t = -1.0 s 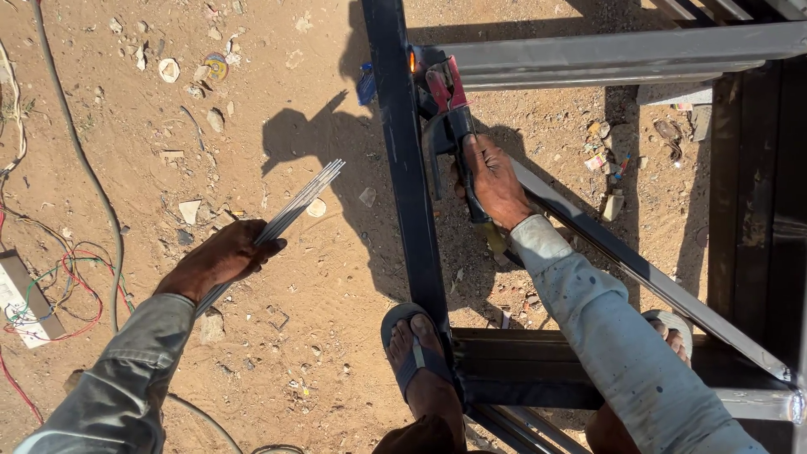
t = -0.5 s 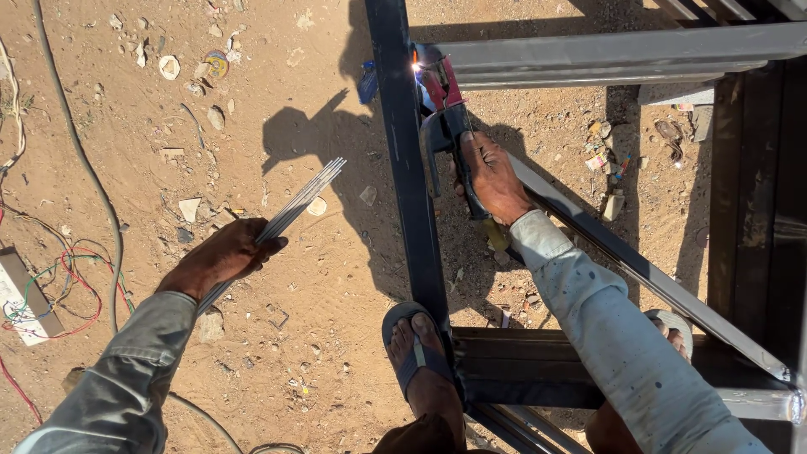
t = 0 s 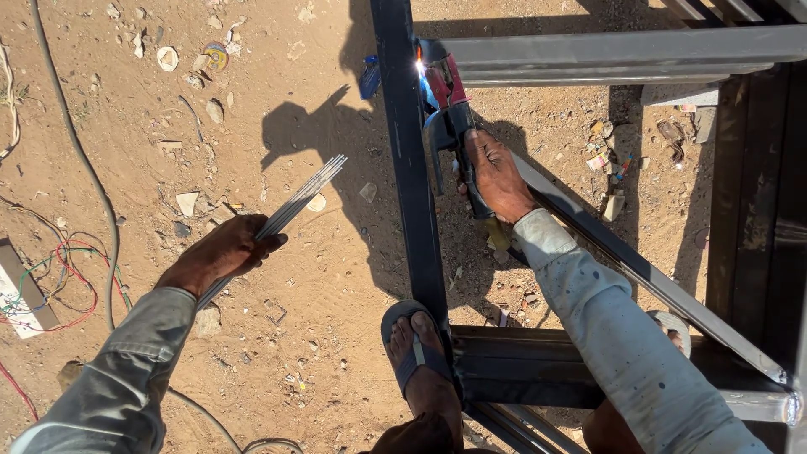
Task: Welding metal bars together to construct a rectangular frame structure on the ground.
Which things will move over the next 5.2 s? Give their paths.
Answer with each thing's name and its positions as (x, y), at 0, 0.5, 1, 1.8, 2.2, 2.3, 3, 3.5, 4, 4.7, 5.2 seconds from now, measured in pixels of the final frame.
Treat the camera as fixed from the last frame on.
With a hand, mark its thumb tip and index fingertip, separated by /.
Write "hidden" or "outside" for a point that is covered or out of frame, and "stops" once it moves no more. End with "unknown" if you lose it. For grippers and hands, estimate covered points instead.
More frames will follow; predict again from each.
red and black electrode holder: (460, 121) (471, 130) (467, 128) (467, 128) (483, 126) (525, 110) (581, 185) (580, 179) (560, 177) (556, 181) (552, 185)
bundle of welding rods: (270, 231) (273, 236) (276, 232) (278, 232) (279, 232) (282, 226) (339, 211) (384, 199) (455, 139) (483, 121) (482, 123)
left hand: (285, 236)/(267, 250) (287, 239)/(270, 255) (290, 237)/(272, 252) (292, 239)/(276, 254) (295, 236)/(274, 251) (297, 236)/(275, 250) (349, 221)/(344, 196) (384, 216)/(379, 203) (467, 156)/(452, 138) (493, 135)/(469, 118) (496, 142)/(467, 103)
right hand: (471, 136)/(469, 132) (482, 138)/(465, 156) (473, 137)/(461, 153) (475, 136)/(465, 158) (495, 132)/(480, 154) (533, 123)/(508, 147) (567, 219)/(602, 191) (556, 213)/(597, 184) (532, 210)/(582, 180) (537, 199)/(577, 176) (530, 211)/(574, 182)

